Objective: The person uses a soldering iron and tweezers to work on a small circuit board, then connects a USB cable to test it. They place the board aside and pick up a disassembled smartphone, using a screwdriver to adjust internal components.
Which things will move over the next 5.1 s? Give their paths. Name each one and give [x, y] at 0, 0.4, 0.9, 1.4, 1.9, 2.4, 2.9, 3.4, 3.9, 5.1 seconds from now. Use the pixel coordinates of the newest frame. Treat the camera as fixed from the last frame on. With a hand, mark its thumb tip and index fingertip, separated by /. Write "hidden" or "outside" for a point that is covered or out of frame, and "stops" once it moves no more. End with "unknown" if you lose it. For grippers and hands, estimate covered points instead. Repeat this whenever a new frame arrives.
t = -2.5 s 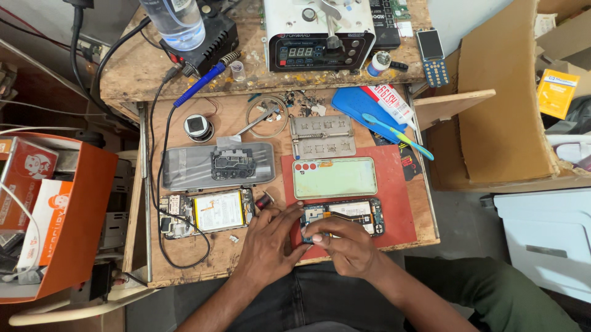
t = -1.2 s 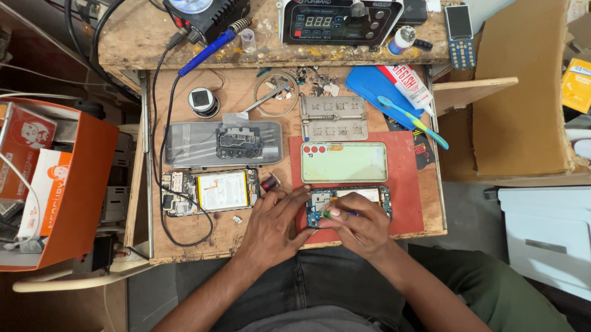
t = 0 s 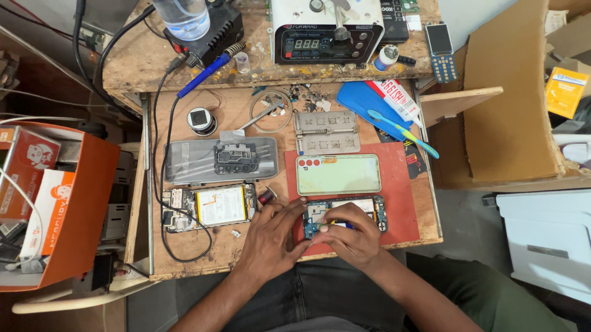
green-handled screwdriver: [324, 228] [324, 231] [316, 233] [314, 232] [315, 233] [320, 227] [326, 218] [326, 226] [348, 224] [365, 210]
left hand: [307, 247]/[302, 206] [308, 247]/[302, 206] [307, 247]/[302, 206] [308, 248]/[302, 206] [308, 247]/[303, 205] [308, 246]/[303, 205] [309, 247]/[303, 206] [309, 248]/[302, 213] [315, 255]/[295, 220] [319, 256]/[286, 221]
right hand: [311, 241]/[323, 226] [318, 239]/[323, 229] [324, 231]/[317, 231] [325, 229]/[316, 230] [327, 228]/[319, 228] [322, 227]/[323, 224] [332, 219]/[320, 213] [317, 231]/[322, 215] [343, 233]/[356, 208] [361, 215]/[380, 183]

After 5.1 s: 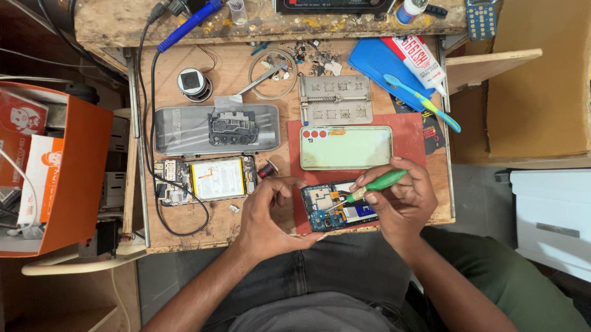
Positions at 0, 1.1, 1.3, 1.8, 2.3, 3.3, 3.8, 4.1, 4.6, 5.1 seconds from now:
green-handled screwdriver: [373, 187] [363, 187] [364, 185] [354, 192] [345, 195] [316, 209] [318, 213] [316, 224] [315, 216] hidden
left hand: [318, 233]/[285, 197] [314, 225]/[308, 189] [314, 226]/[309, 189] [314, 226]/[311, 187] [314, 227]/[311, 188] [307, 207]/[312, 206] [308, 207]/[315, 204] [309, 207]/[312, 206] [309, 207]/[315, 202] [311, 206]/[317, 201]
right hand: [368, 193]/[392, 158] [352, 195]/[371, 168] [351, 195]/[373, 167] [344, 201]/[363, 176] [335, 201]/[348, 179] [328, 210]/[321, 210] [315, 226]/[318, 210] [326, 222]/[316, 222] [310, 229]/[315, 215] [329, 218]/[323, 206]

